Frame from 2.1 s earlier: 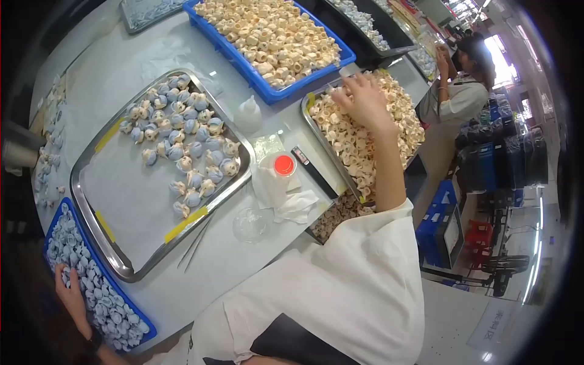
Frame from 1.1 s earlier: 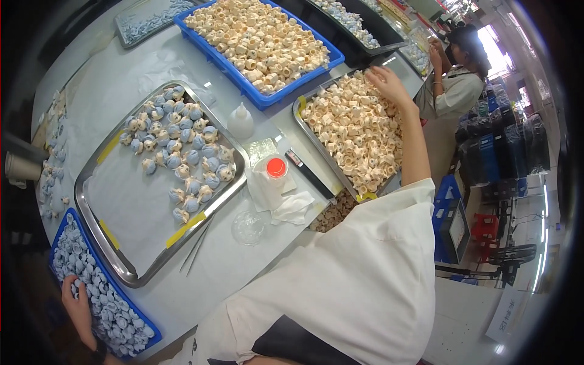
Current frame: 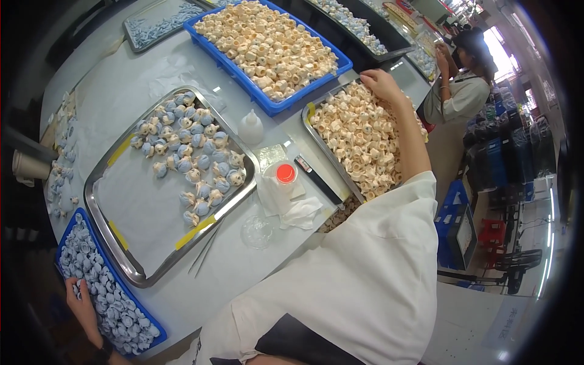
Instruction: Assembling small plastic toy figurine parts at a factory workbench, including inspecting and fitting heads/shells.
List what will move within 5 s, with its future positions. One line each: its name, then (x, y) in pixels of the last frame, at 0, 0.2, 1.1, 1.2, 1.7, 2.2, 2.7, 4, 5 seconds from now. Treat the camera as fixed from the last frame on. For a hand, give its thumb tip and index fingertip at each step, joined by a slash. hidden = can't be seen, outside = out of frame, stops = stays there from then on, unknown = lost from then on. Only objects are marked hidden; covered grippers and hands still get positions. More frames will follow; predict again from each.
handful of light blue plastic hair shells: (77, 290) (76, 291) (143, 344) (196, 307) (203, 280) (213, 277) (208, 277) (222, 291) (225, 289)
cream plastic figurine head: hidden (368, 83) (385, 201) (294, 268) (242, 278) (231, 269) (235, 262) (229, 272) (296, 169)
left hand: (79, 282)/(77, 282) (78, 283)/(77, 284) (134, 348)/(144, 330) (192, 299)/(209, 287) (200, 268)/(216, 252) (221, 271)/(232, 259) (214, 274)/(225, 257) (215, 268)/(234, 260) (224, 282)/(245, 271)
right hand: (363, 75)/(364, 74) (369, 83)/(371, 83) (384, 218)/(396, 190) (300, 284)/(293, 263) (251, 283)/(227, 269) (245, 274)/(221, 263) (245, 277)/(228, 260) (242, 276)/(220, 266) (304, 174)/(296, 161)

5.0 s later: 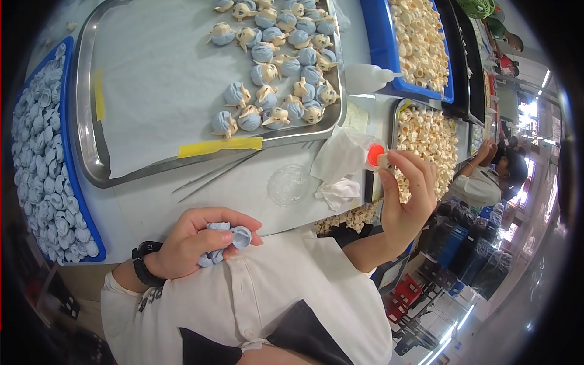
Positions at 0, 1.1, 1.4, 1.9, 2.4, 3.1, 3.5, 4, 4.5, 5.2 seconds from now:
handful of light blue plastic hair shells: (222, 242) (221, 233) (214, 238) (209, 232) (209, 234) (215, 245) (215, 253) (216, 254) (193, 253) (186, 243)
cream plastic figurine head: (384, 161) (377, 212) (262, 251) (251, 240) (245, 228) (248, 217) (248, 217) (249, 229) (299, 89) hidden
left hand: (226, 235)/(255, 228) (242, 252)/(248, 214) (244, 268)/(236, 224) (244, 255)/(232, 221) (227, 233)/(228, 220) (233, 217)/(238, 223) (238, 220)/(242, 229) (236, 229)/(238, 239) (195, 249)/(220, 240) (171, 223)/(213, 195)
right hand: (385, 169)/(395, 156) (351, 214)/(386, 207) (261, 257)/(270, 249) (253, 254)/(253, 231) (245, 248)/(251, 215) (238, 241)/(248, 203) (240, 244)/(249, 205) (239, 261)/(247, 211) (291, 104)/(309, 73) (437, 173)/(445, 169)

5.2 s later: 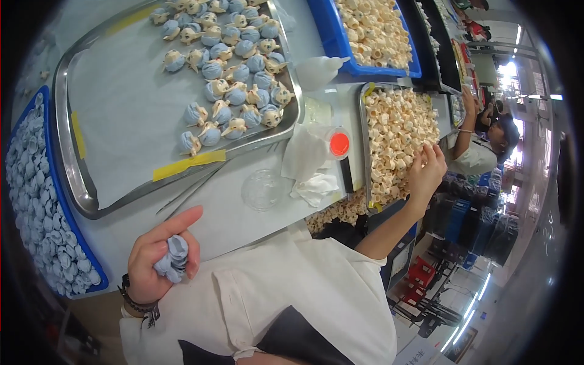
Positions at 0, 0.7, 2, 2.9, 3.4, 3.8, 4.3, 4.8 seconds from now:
handful of light blue plastic hair shells: (173, 258) (195, 265) (186, 234) (187, 241) (188, 238) (189, 232) stops
cream plastic figurine head: (424, 151) (211, 252) (211, 231) (373, 154) (353, 149) stops
left hand: (156, 240)/(192, 210) (196, 238)/(219, 230) (191, 234)/(206, 210) (195, 255)/(206, 223) (192, 250)/(204, 221) (190, 241)/(203, 209) (192, 243)/(208, 215) (192, 242)/(207, 215)
right hand: (420, 151)/(428, 145) (215, 256)/(201, 241) (218, 254)/(209, 217) (370, 162)/(390, 143) (352, 154)/(362, 137) (354, 158)/(366, 145) (354, 153)/(360, 137) (354, 156)/(364, 140)

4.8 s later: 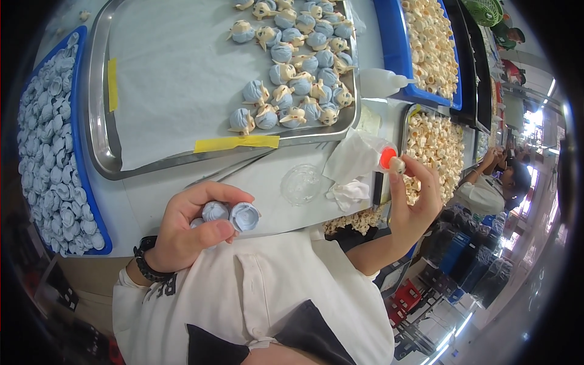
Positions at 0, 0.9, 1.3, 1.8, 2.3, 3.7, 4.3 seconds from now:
handful of light blue plastic hair shells: (224, 215) (229, 221) (217, 221) (217, 220) (195, 277) (207, 256) (201, 259)
cream plastic figurine head: (397, 165) (283, 246) (258, 229) (247, 225) (232, 272) (252, 104) (253, 58)
left hand: (225, 226)/(243, 200) (242, 234)/(256, 207) (243, 235)/(254, 204) (246, 236)/(240, 208) (238, 283)/(217, 261) (200, 243)/(256, 231) (218, 284)/(227, 254)
right hand: (393, 171)/(407, 159) (285, 258)/(295, 238) (266, 247)/(265, 219) (258, 235)/(257, 213) (295, 296)/(318, 251) (246, 121)/(270, 92) (473, 174)/(482, 169)

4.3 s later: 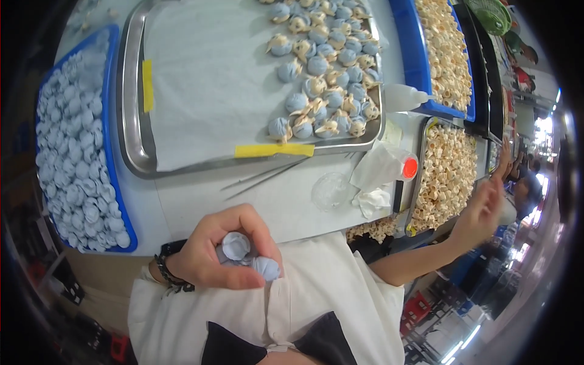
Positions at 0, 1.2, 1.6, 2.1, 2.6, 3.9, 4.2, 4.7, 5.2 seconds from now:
handful of light blue plastic hair shells: (244, 255) (270, 246) (264, 234) (272, 240) (268, 229) (263, 218) (262, 217) (266, 218) (257, 219)
cream plastic figurine head: hidden (313, 221) (307, 221) (309, 231) (397, 237) (415, 173) (416, 174) (424, 192) (298, 225)
left hand: (260, 278)/(269, 250) (280, 257)/(307, 220) (272, 238)/(294, 206) (274, 232)/(301, 219) (269, 212)/(293, 199) (266, 233)/(275, 199) (268, 234)/(275, 201) (273, 231)/(284, 203) (285, 228)/(289, 204)
right hand: (484, 184)/(493, 179) (305, 238)/(324, 224) (297, 239)/(323, 218) (310, 243)/(315, 223) (377, 236)/(404, 220) (413, 180)/(424, 163) (410, 179)/(424, 165) (412, 196)/(432, 185) (295, 238)/(305, 214)

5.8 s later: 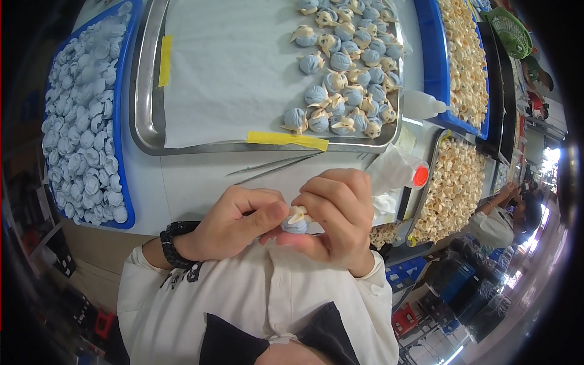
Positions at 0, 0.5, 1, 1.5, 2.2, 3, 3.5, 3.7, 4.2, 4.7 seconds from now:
handful of light blue plastic hair shells: (222, 202) (190, 194) (239, 218) (256, 229) (262, 220) (259, 239) (270, 228) (277, 227) (274, 227) (269, 220)
cream plastic figurine head: (297, 217) (280, 117) (286, 103) stops
cream plastic figurine head: hidden hidden hidden (473, 220) (288, 232) (283, 222) (451, 222) (443, 203) (427, 186) (425, 180)
left hand: (283, 208)/(282, 230) (175, 176)/(206, 142) (238, 215)/(269, 186) (257, 203)/(293, 202) (281, 233)/(298, 223) (274, 200)/(305, 216) (283, 217)/(317, 217) (285, 226)/(310, 218) (274, 221)/(300, 218) (285, 247)/(296, 210)
right hand: (279, 239)/(301, 201) (276, 131)/(298, 105) (487, 218)/(493, 217) (469, 214)/(471, 219) (278, 239)/(298, 225) (287, 230)/(289, 217) (450, 241)/(461, 218) (443, 206)/(452, 198) (424, 187)/(439, 180) (420, 185)/(435, 174)

